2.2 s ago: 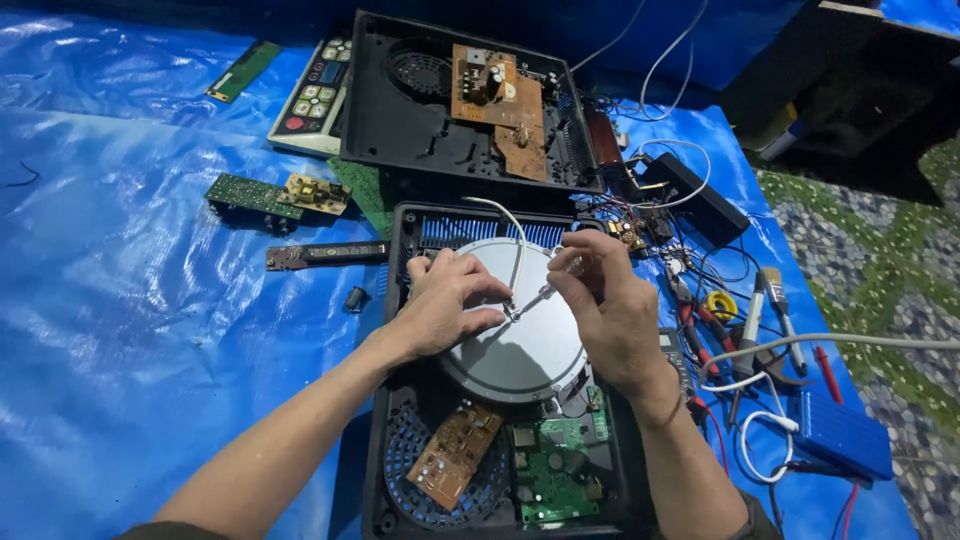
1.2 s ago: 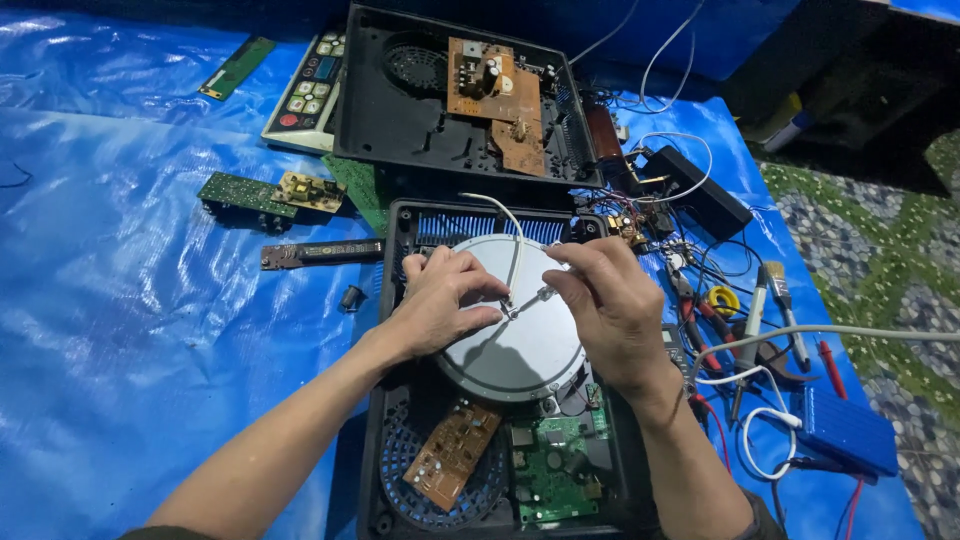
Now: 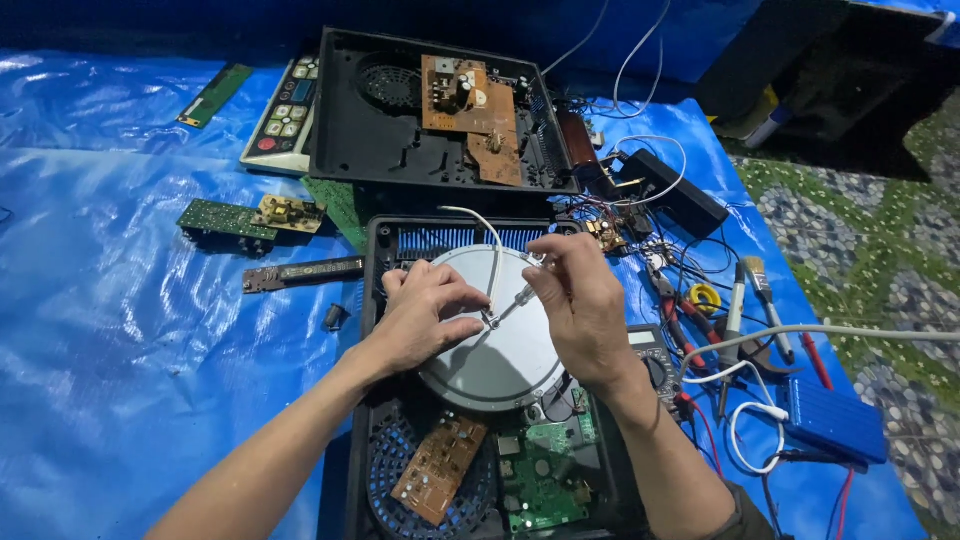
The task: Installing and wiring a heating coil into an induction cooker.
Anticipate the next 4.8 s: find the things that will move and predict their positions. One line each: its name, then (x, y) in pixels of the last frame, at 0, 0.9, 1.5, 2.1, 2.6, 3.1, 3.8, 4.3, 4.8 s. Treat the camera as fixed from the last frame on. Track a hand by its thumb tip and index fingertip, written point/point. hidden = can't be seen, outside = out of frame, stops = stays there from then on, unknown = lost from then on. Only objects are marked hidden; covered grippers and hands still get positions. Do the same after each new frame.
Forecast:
small clear-handled screwdriver: (526, 293) (522, 289) (524, 296) (521, 297) (521, 294) (519, 292) (525, 290) (542, 293) (550, 293)
right hand: (532, 263)/(530, 245) (524, 272)/(524, 240) (522, 273)/(519, 253) (525, 274)/(516, 251) (518, 277)/(516, 249) (523, 275)/(516, 248) (529, 270)/(531, 240) (547, 265)/(553, 235) (561, 259)/(567, 233)

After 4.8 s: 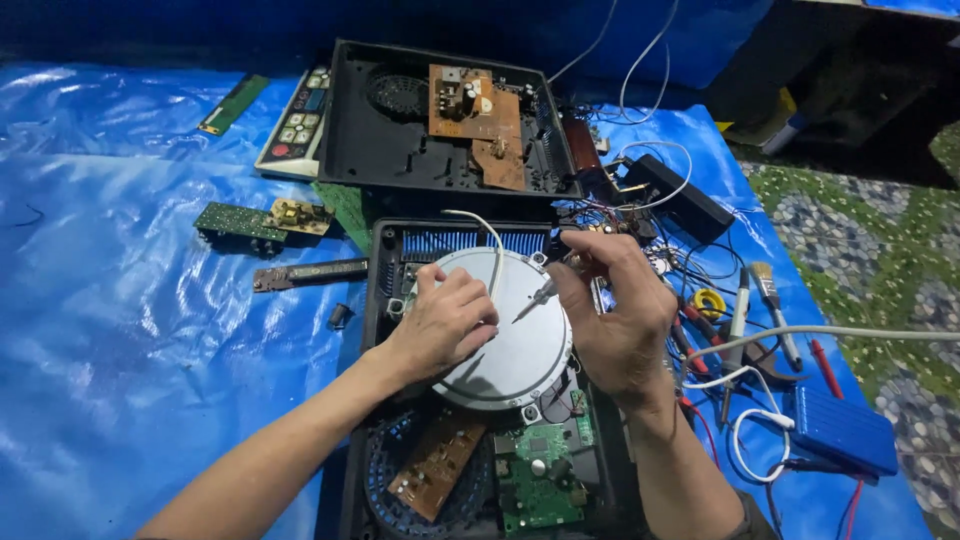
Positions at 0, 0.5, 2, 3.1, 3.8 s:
small clear-handled screwdriver: (546, 291) (545, 277) (550, 276) (530, 286) (524, 289)
right hand: (557, 258)/(563, 231) (563, 245)/(566, 233) (569, 234)/(578, 233) (533, 254)/(548, 252) (528, 259)/(544, 256)

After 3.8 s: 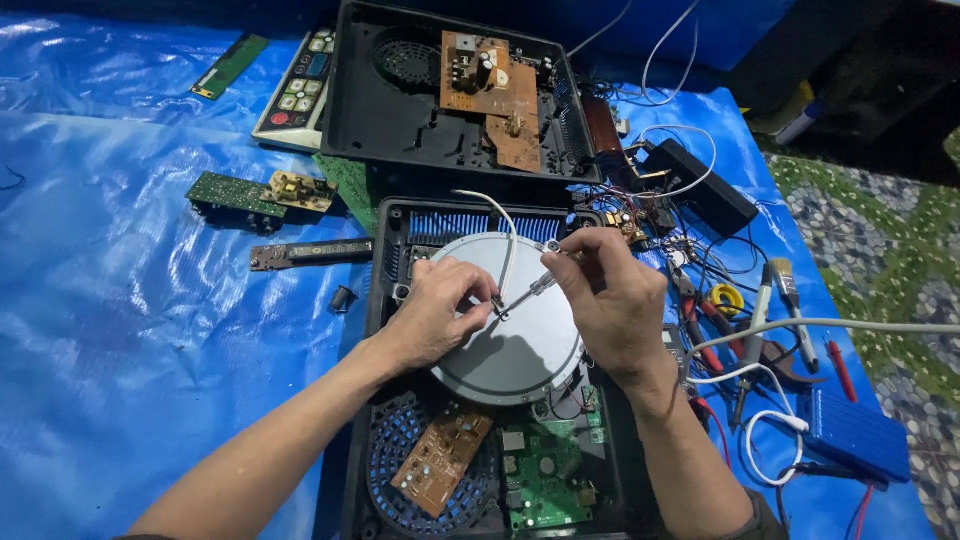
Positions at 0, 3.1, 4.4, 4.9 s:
left hand: (494, 309)/(484, 303) (340, 429)/(342, 423) unknown
right hand: (548, 251)/(565, 247) (536, 318)/(545, 319) (553, 308)/(560, 305) (558, 302)/(565, 300)

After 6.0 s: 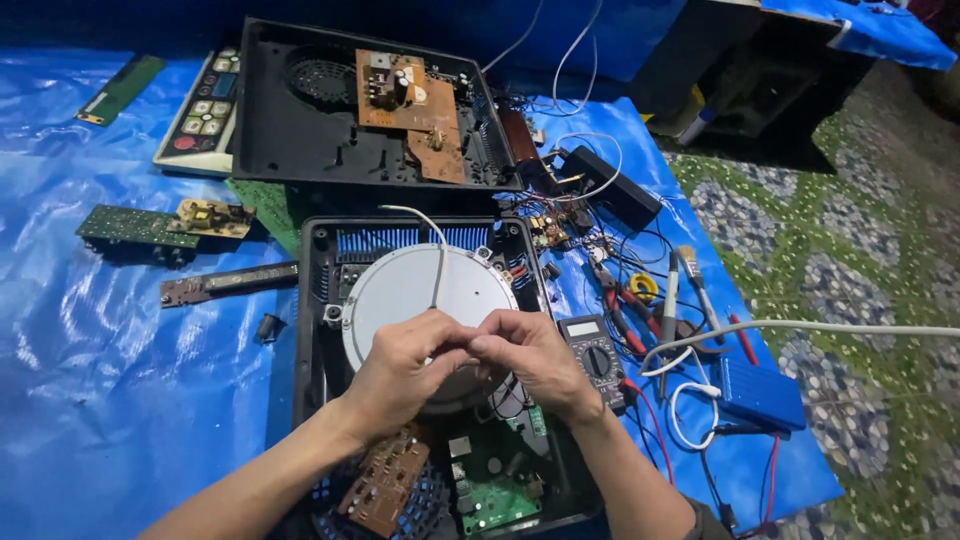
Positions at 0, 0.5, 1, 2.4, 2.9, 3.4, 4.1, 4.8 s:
left hand: (475, 351)/(478, 342) (418, 292)/(428, 281) (423, 298)/(428, 286) (414, 294)/(422, 285) (423, 300)/(426, 291) stops
right hand: (471, 341)/(473, 350) (587, 269)/(585, 267) (597, 278)/(596, 275) (625, 286)/(622, 284) (628, 283)/(625, 279) (674, 269)/(671, 260) (535, 302)/(534, 292) (546, 326)/(544, 319)

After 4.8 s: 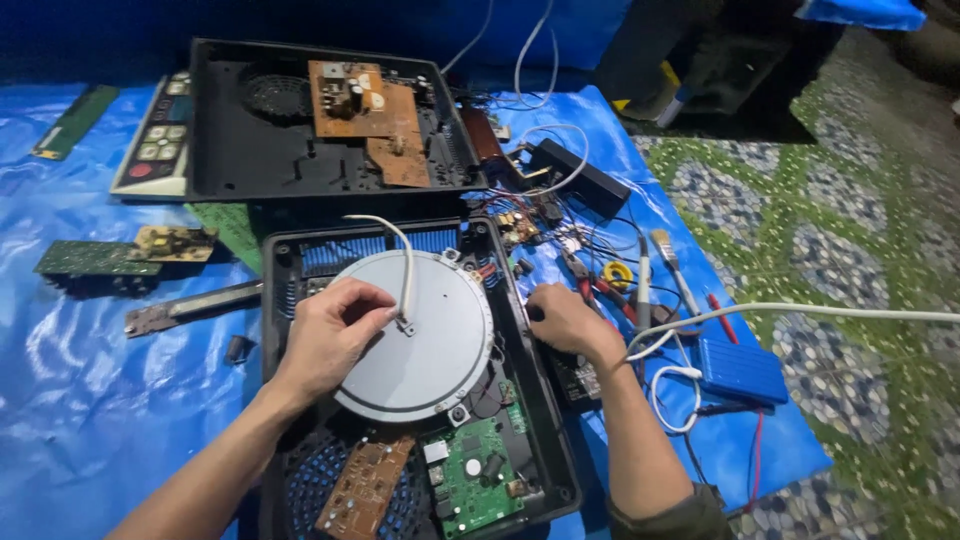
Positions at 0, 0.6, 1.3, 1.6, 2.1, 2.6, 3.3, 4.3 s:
small clear-handled screwdriver: hidden hidden (566, 243) (450, 245) (421, 278) (420, 280) (386, 303) (380, 287)
left hand: (393, 316)/(393, 304) (401, 319)/(405, 310) (400, 308)/(402, 303) (401, 321)/(403, 321) (401, 318)/(403, 322) (402, 316)/(404, 322) (401, 311)/(401, 313) (405, 309)/(403, 306)
right hand: (529, 325)/(528, 318) (539, 302)/(542, 303) (552, 268)/(554, 241) (436, 268)/(445, 199) (421, 276)/(421, 224) (421, 277)/(416, 232) (378, 247)/(371, 264) (360, 255)/(381, 262)

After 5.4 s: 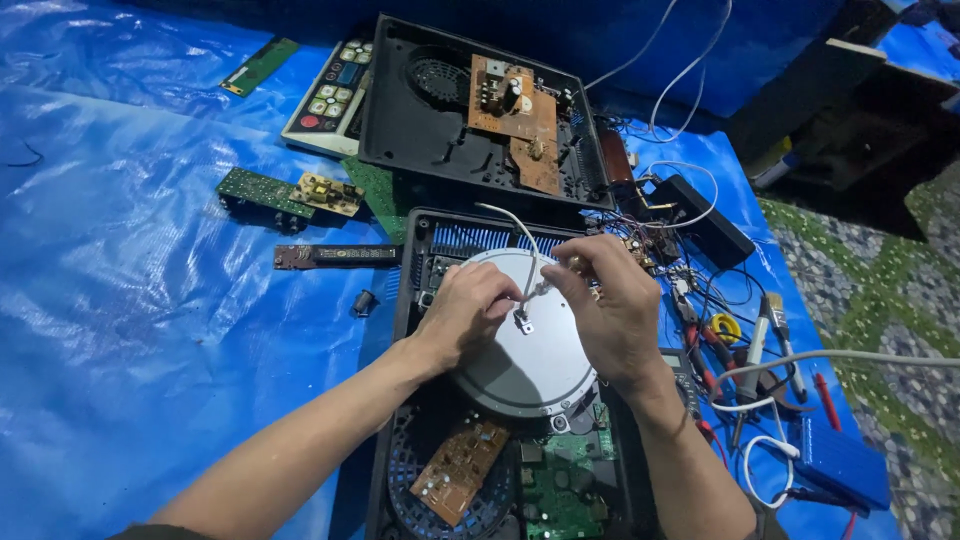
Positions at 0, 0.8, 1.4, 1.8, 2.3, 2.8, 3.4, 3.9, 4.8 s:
small clear-handled screwdriver: (546, 282) (600, 301) (587, 300) (598, 295) (599, 294) (603, 295) (606, 296) (605, 297) (583, 301)
left hand: (516, 305)/(519, 302) (534, 324)/(537, 322) (535, 317)/(532, 317) (535, 327)/(537, 322) (529, 324)/(531, 324) (524, 327)/(521, 326) (511, 293)/(521, 299) (533, 320)/(533, 316) (525, 313)/(530, 313)
right hand: (545, 264)/(552, 250) (615, 267)/(613, 269) (597, 273)/(599, 276) (614, 265)/(613, 266) (613, 265)/(615, 265) (619, 263)/(621, 265) (622, 264)/(623, 267) (623, 262)/(621, 265) (591, 271)/(592, 272)

